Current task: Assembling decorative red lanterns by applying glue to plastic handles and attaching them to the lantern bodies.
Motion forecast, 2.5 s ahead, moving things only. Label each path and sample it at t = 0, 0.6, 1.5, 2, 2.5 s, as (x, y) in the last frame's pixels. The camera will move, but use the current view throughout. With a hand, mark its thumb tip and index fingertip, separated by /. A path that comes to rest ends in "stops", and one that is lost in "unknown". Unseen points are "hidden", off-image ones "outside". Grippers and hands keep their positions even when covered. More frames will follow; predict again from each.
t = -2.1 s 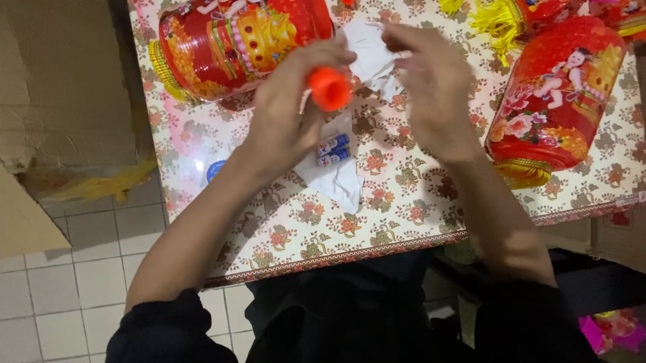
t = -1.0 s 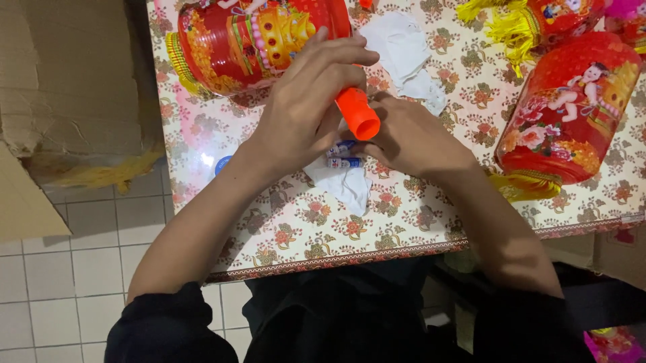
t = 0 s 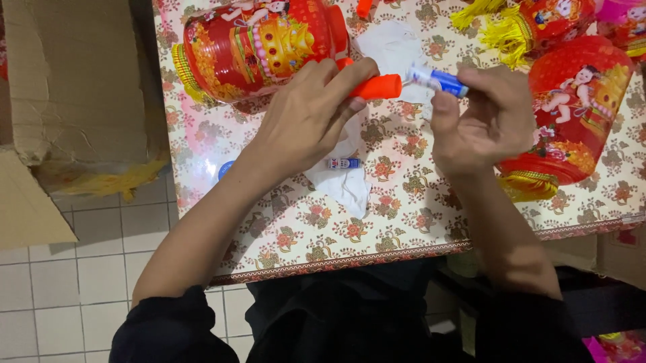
orange-red plastic handle tube: (363, 88) (369, 97) (360, 127) (364, 110) (364, 81)
blue and white battery: (438, 81) (427, 103) hidden hidden hidden
blue and white battery: (342, 163) (342, 163) (348, 161) (380, 132) (432, 85)
left hand: (360, 97)/(368, 76) (365, 106)/(375, 84) (371, 131)/(379, 115) (353, 105)/(368, 93) (352, 84)/(368, 61)
right hand: (451, 90)/(467, 78) (447, 113)/(463, 117) (342, 162)/(340, 140) (364, 124)/(367, 112) (433, 95)/(461, 96)

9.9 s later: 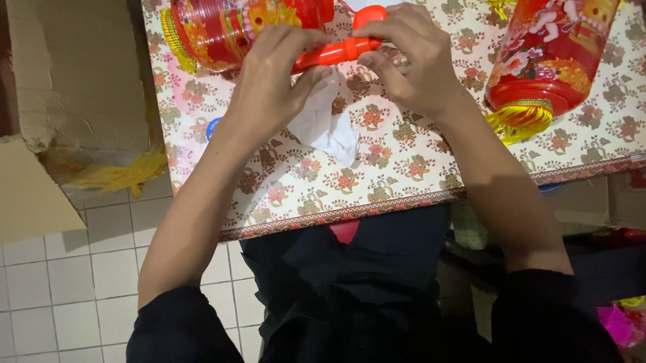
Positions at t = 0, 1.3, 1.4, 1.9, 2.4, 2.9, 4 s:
orange-red plastic handle tube: (323, 55) (325, 54) (324, 56) (329, 57) (337, 43) (291, 16) (288, 36)
red lantern with yellow tassel: (245, 28) (245, 28) (245, 28) (245, 28) (245, 28) (232, 30) (408, 26)
orange-red handle cap with wire: (361, 46) (360, 48) (361, 50) (359, 50) (365, 28) outside outside
left hand: (328, 69)/(326, 43) (324, 63)/(320, 55) (322, 72)/(317, 51) (320, 68)/(331, 47) (331, 58)/(334, 26) (281, 40)/outside (289, 34)/outside
right hand: (359, 53)/(358, 36) (360, 53)/(361, 36) (360, 54)/(366, 42) (360, 55)/(363, 40) (379, 35)/(363, 7) (381, 41)/outside (456, 27)/outside

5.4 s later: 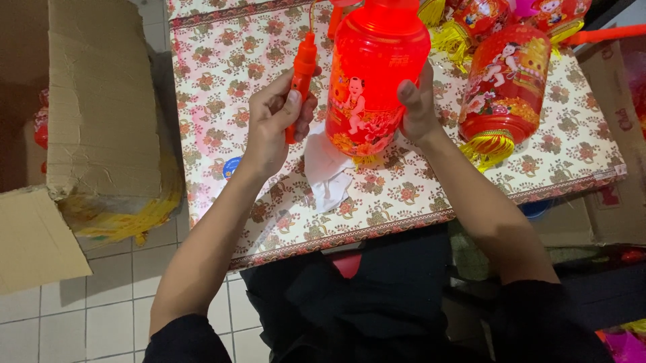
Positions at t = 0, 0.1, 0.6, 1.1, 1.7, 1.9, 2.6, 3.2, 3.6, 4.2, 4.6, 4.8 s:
orange-red plastic handle tube: (300, 89) (300, 89) (301, 88) (301, 86) (299, 86) (298, 93) (226, 67) (297, 86) (276, 80) (315, 96) (307, 86) (282, 71)
red lantern with yellow tassel: (376, 81) (377, 81) (375, 81) (378, 58) (376, 67) (371, 73) (276, 48) (359, 81) (319, 76) (397, 96) (365, 92) (322, 89)
white wiping tissue: (327, 169) (327, 169) (327, 169) (327, 169) (327, 169) (327, 169) (322, 175) (415, 62) (344, 87) (459, 67) (405, 74) (346, 97)
orange-red handle cap with wire: (307, 49) (307, 49) (310, 52) (303, 46) (299, 53) (292, 63) (200, 45) (292, 65) (263, 56) (308, 66) (302, 59) hidden
left hand: (299, 90)/(317, 68) (300, 91)/(317, 68) (301, 91)/(320, 70) (306, 87)/(308, 65) (318, 94)/(314, 75) (340, 122)/(313, 86) (270, 70)/(239, 45) (348, 126)/(292, 64) (327, 98)/(302, 71) (349, 118)/(332, 75) (351, 110)/(322, 73) (308, 86)/(309, 67)
right hand: (406, 82)/(398, 40) (406, 83)/(398, 40) (404, 88)/(398, 35) (348, 103)/(429, 31) (365, 106)/(422, 18) (383, 102)/(414, 17) (343, 156)/(337, 154) (423, 70)/(430, 53) (344, 148)/(324, 127) (419, 82)/(420, 50) (400, 85)/(397, 53) (346, 146)/(347, 88)

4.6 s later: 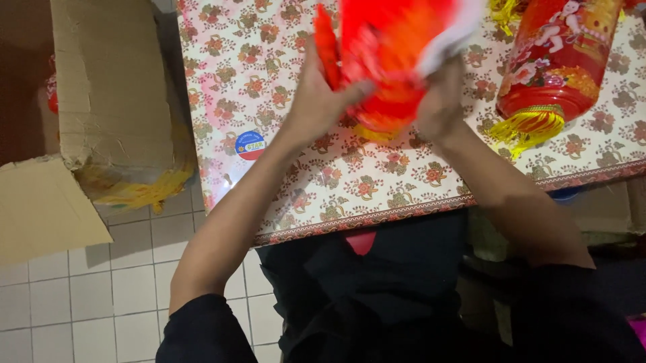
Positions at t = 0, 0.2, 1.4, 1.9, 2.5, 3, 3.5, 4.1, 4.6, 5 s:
orange-red plastic handle tube: (327, 50) (299, 33) (319, 57) (329, 53) (302, 47) (345, 71) (342, 70) (316, 55) (321, 58) (280, 25)
red lantern with yellow tassel: (394, 58) (343, 55) (358, 63) (391, 71) (355, 76) (379, 80) (406, 85) (375, 87) (404, 84) (325, 61)
white wiping tissue: (454, 35) (377, 65) (401, 65) (465, 44) (428, 66) (440, 73) (488, 74) (443, 78) (483, 65) (390, 84)
left hand: (376, 80)/(344, 35) (329, 51)/(329, 27) (357, 65)/(343, 34) (362, 64)/(347, 38) (333, 58)/(325, 26) (391, 116)/(341, 47) (392, 127)/(352, 61) (345, 110)/(346, 28) (354, 72)/(345, 22) (287, 53)/(308, 20)
right hand: (439, 50)/(437, 10) (369, 123)/(374, 54) (399, 99)/(381, 64) (463, 37)/(458, 8) (406, 72)/(372, 63) (425, 70)/(478, 44) (478, 57)/(452, 61) (465, 61)/(441, 62) (453, 69)/(433, 66) (347, 122)/(396, 48)

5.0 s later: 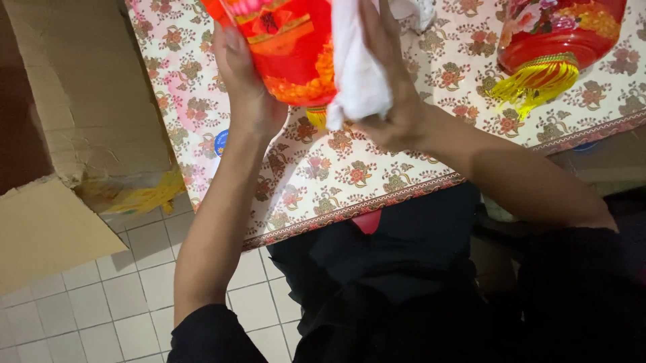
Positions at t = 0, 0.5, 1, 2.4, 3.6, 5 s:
orange-red plastic handle tube: (219, 12) (301, 48) (201, 19) (270, 14) (306, 58) (308, 67)
red lantern with yellow tassel: (288, 42) (397, 60) (281, 22) (349, 10) outside outside
white wiping tissue: (358, 66) (505, 4) (353, 31) hidden hidden hidden
orange-red handle cap with wire: hidden (296, 12) hidden outside (339, 50) (341, 56)
left hand: (232, 47)/outside (340, 103)/outside (236, 4)/outside (280, 24)/(288, 17) (326, 52)/(318, 41) (312, 70)/(301, 56)
right hand: (328, 106)/(369, 13) (384, 68)/(367, 75) (345, 48)/(335, 12) (357, 12)/outside (333, 55)/(338, 38) (330, 62)/(335, 47)

